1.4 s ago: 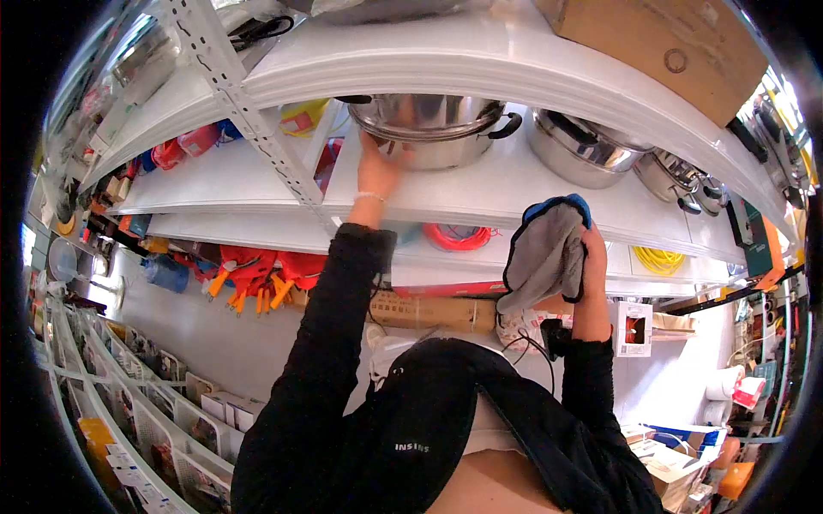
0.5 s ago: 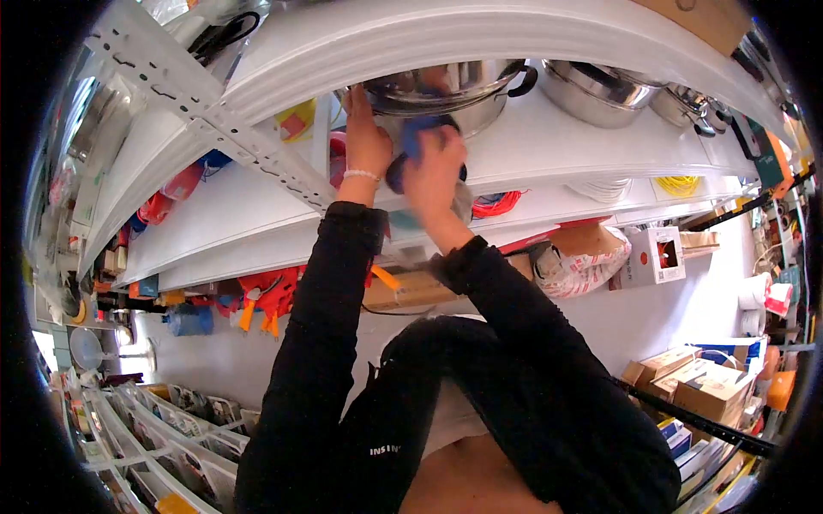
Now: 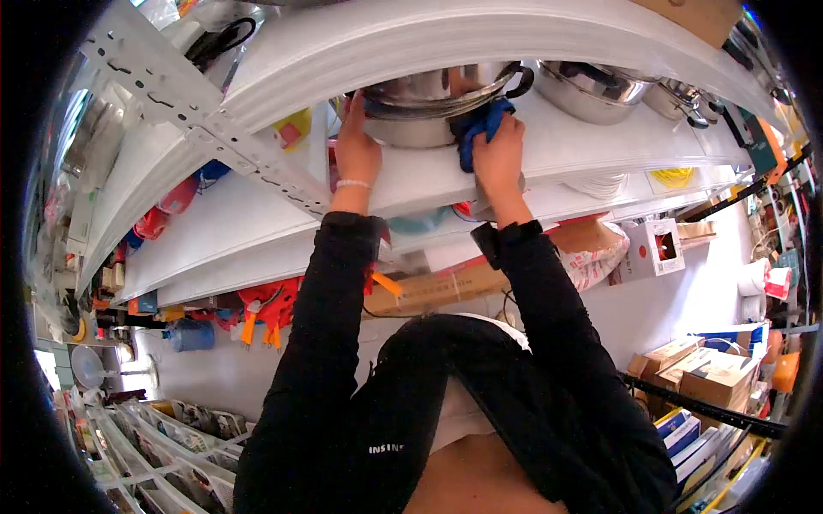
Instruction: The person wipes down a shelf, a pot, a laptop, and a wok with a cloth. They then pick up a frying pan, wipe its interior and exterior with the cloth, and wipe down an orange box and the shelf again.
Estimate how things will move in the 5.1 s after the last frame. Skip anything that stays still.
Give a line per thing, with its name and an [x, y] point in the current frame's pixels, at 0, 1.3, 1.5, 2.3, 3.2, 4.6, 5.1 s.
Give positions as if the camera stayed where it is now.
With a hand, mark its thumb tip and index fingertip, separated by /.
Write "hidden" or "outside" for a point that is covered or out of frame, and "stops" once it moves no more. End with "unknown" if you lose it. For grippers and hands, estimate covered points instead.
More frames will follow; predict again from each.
blue and grey cloth: [481, 131] [478, 188] [480, 189] [651, 145] [626, 26] [579, 12] [713, 59]
left hand: [360, 137]/[360, 91] [437, 77]/[426, 47] [374, 95]/[365, 70] [584, 223]/[579, 192] [624, 46]/outside [545, 3]/outside [716, 68]/[704, 36]
right hand: [481, 136]/[500, 116] [486, 205]/[476, 178] [489, 207]/[477, 180] [691, 120]/[669, 90] [660, 24]/[656, 5] [602, 4]/outside [728, 53]/[718, 46]

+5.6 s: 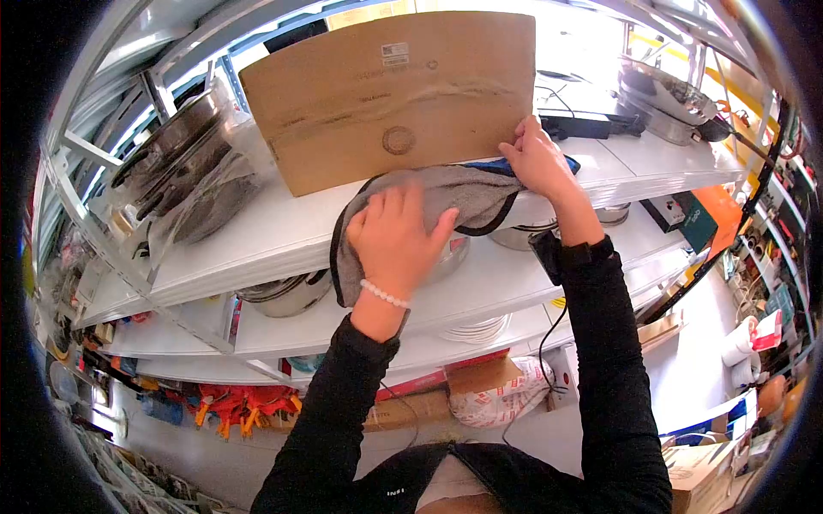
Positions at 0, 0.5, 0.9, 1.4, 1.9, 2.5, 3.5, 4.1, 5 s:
blue and grey cloth: [453, 199] [392, 215] [311, 233] [491, 195] [623, 175] [643, 162] [681, 121] [682, 165] [609, 108]
left hand: [447, 213]/[417, 184] [364, 229]/[337, 199] [270, 253]/[242, 235] [474, 235]/[448, 178] [616, 204]/[614, 159] [646, 186]/[632, 147] [637, 34]/[643, 24] [692, 194]/[688, 174] [598, 164]/[575, 140]
right hand: [502, 145]/[520, 134] [405, 224]/[407, 178] [308, 245]/[317, 213] [520, 184]/[519, 162] [644, 169]/[635, 152] [660, 139]/[670, 132] [715, 88]/[708, 79] [692, 138]/[682, 129] [617, 105]/[621, 92]

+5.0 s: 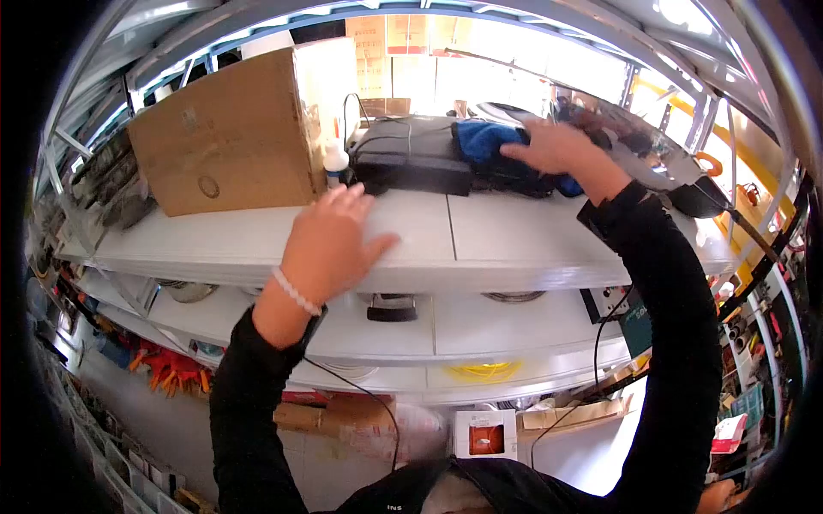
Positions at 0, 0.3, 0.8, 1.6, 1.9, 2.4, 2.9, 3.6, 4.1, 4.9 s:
blue and grey cloth: [499, 152] [478, 145] [403, 133] [376, 126] [405, 131] [390, 129] [423, 141] [463, 145] [478, 127] [501, 219]
left hand: [384, 234]/[364, 198] [383, 246]/[368, 212] [368, 244]/[367, 212] [361, 244]/[366, 211] [362, 246]/[366, 211] [357, 241]/[365, 213] [372, 206]/[378, 150] [425, 190]/[431, 142] [423, 186]/[412, 154] [414, 159]/[418, 153]
right hand: [507, 148]/[530, 131] [477, 148]/[505, 150] [416, 131]/[439, 136] [379, 134]/[395, 131] [410, 129]/[430, 128] [396, 133]/[416, 129] [440, 161]/[448, 156] [491, 168]/[490, 142] [497, 138]/[493, 125] [485, 265]/[478, 220]

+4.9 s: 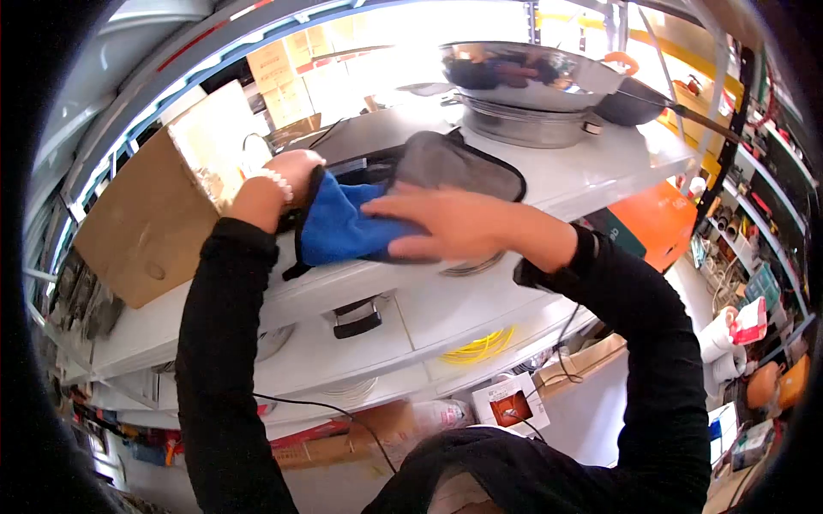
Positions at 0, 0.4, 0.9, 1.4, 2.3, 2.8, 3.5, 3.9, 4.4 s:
blue and grey cloth: [399, 203] [477, 186] [602, 189] [668, 162] [666, 143] [650, 155] [656, 153] [666, 150] [637, 145]
left hand: [317, 175]/[321, 167] [441, 221]/[441, 166] [569, 222]/[549, 175] [638, 194]/[630, 158] [623, 187]/[637, 146] [616, 197]/[626, 161] [629, 196]/[632, 162] [618, 159]/[619, 146] [593, 154]/[582, 146]
right hand: [396, 255]/[378, 212] [447, 195]/[442, 170] [566, 181]/[542, 162] [639, 166]/[618, 151] [613, 112]/[618, 106] [599, 140]/[599, 132] [606, 139]/[595, 118] [614, 121]/[614, 132] [597, 128]/[591, 130]

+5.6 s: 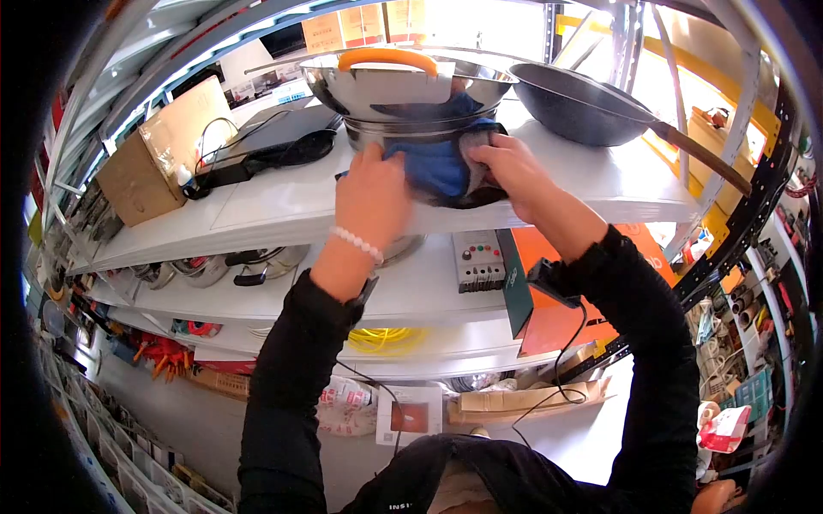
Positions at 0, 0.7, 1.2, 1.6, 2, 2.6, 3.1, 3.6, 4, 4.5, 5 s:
blue and grey cloth: [440, 167] [460, 127] [410, 201] [507, 169] stops
long metal ruler: [405, 48] [405, 48] [405, 48] [405, 48] [427, 46] [347, 34] [448, 329] [442, 230] hidden hidden hidden
left hand: [394, 184]/[399, 158] [406, 164]/[413, 137] [377, 80]/[377, 52] [383, 85]/[377, 65] [384, 84]/[378, 70] [258, 240]/[235, 242] [299, 373]/[279, 337] [430, 254]/[427, 237] [483, 221]/[479, 207] [518, 207]/[512, 204] [490, 213]/[491, 201]
right hand: [472, 153]/[469, 151] [488, 117]/[502, 93] [470, 171]/[485, 155] [546, 130]/[563, 130] [532, 63]/[528, 61] [432, 54]/[414, 27] [400, 360]/[377, 329] [505, 249]/[497, 229] [532, 303]/[520, 286] [543, 313]/[530, 301] [558, 319]/[547, 306]

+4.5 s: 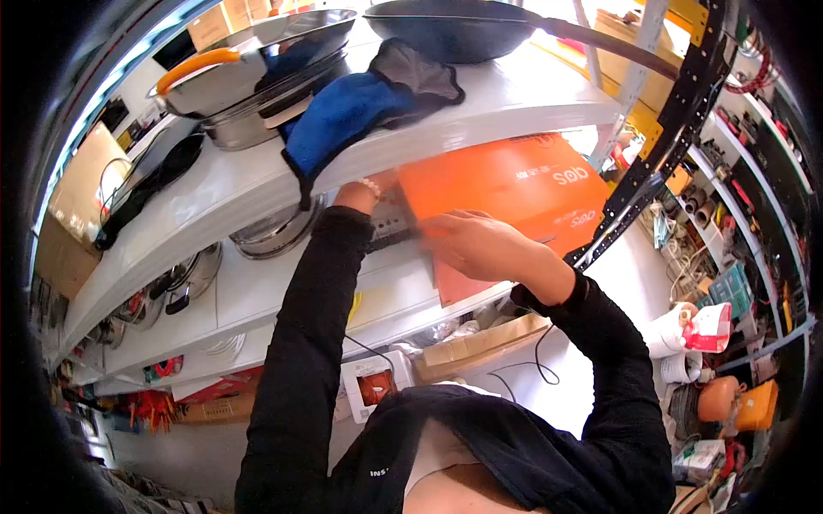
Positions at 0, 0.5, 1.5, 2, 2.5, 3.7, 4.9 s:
blue and grey cloth: [360, 109] [360, 109] [363, 104] [370, 119] hidden [337, 2] [316, 77]
steel wok with orange handles: [255, 67] [255, 67] [255, 67] [271, 57] hidden [249, 63] [262, 56]
left hand: [399, 149]/[395, 147] [374, 163]/[374, 150] [301, 200]/[322, 165] [215, 68]/[207, 53] unknown
right hand: [442, 257]/[425, 247] [460, 260]/[444, 249] [342, 76]/[375, 56] [384, 125]/[379, 94] unknown

